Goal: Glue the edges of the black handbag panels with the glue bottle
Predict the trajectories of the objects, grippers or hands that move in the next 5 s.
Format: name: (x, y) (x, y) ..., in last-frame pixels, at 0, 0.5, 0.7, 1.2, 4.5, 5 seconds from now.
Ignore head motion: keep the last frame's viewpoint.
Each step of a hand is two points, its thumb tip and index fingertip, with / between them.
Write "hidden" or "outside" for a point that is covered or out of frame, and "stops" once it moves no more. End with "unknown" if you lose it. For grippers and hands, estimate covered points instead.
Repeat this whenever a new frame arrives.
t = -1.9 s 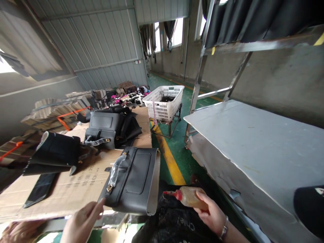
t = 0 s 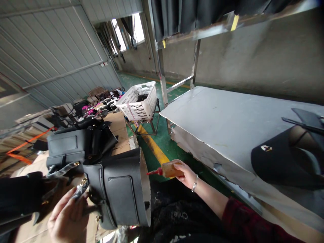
glue bottle with red nozzle: (170, 170) (171, 178) (174, 185) (172, 177) (178, 179) (177, 183)
black handbag with plastic-wrapped handle: (119, 189) (119, 184) (120, 183) (121, 184) (112, 175) (109, 167)
left hand: (77, 197)/(73, 190) (82, 189)/(80, 185) (83, 187)/(82, 182) (86, 188)/(83, 182) (71, 179)/(69, 176) (78, 175)/(77, 171)
right hand: (173, 166)/(174, 165) (174, 172)/(174, 172) (176, 179)/(176, 178) (175, 173)/(176, 171) (183, 175)/(183, 174) unknown

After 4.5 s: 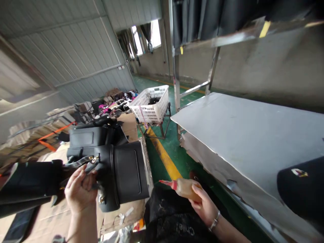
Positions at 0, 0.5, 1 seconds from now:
glue bottle with red nozzle: (185, 188) (184, 192) (183, 197)
black handbag with plastic-wrapped handle: (122, 173) (119, 165) (112, 204)
left hand: (87, 171)/(85, 168) (92, 168)/(92, 164) (89, 206)/(85, 214)

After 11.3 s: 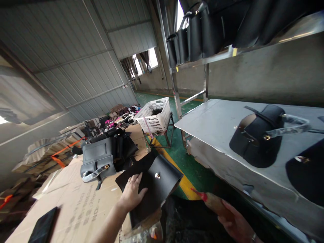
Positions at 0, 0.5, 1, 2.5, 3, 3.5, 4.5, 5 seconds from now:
glue bottle with red nozzle: (216, 204) (215, 201) (215, 197) (181, 171) (181, 171) (180, 172) (186, 183) (184, 193)
black handbag panel with metal clasp: (152, 186) (150, 192) (131, 189) hidden hidden (137, 194) stops
left hand: (144, 189)/(142, 176) (144, 188)/(140, 187) (113, 195)/(114, 191) unknown

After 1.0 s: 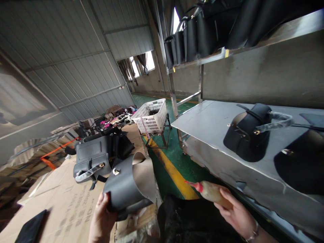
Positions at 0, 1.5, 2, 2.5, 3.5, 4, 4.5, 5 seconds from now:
glue bottle with red nozzle: (211, 192) (178, 167) (178, 167) (177, 169) (183, 179) (181, 188) (186, 198) (190, 190)
black handbag panel with metal clasp: (128, 186) hidden hidden (134, 191) (136, 191) (135, 192) (136, 192) (136, 188)
right hand: (217, 191)/(215, 188) (179, 165)/(182, 163) (180, 165)/(183, 163) (179, 165)/(182, 164) (185, 175)/(187, 173) (184, 183)/(186, 182) (188, 193)/(188, 192) (194, 185)/(194, 183)

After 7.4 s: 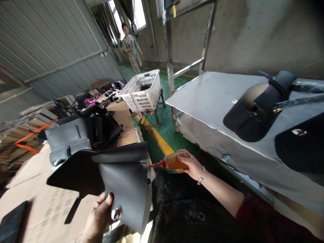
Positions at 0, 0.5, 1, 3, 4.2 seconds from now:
glue bottle with red nozzle: (174, 161) (178, 170) (177, 171) (179, 176) (176, 172)
right hand: (177, 158)/(179, 155) (182, 165)/(182, 164) (181, 167)/(181, 166) (185, 174)/(184, 170) (182, 170)/(181, 167)

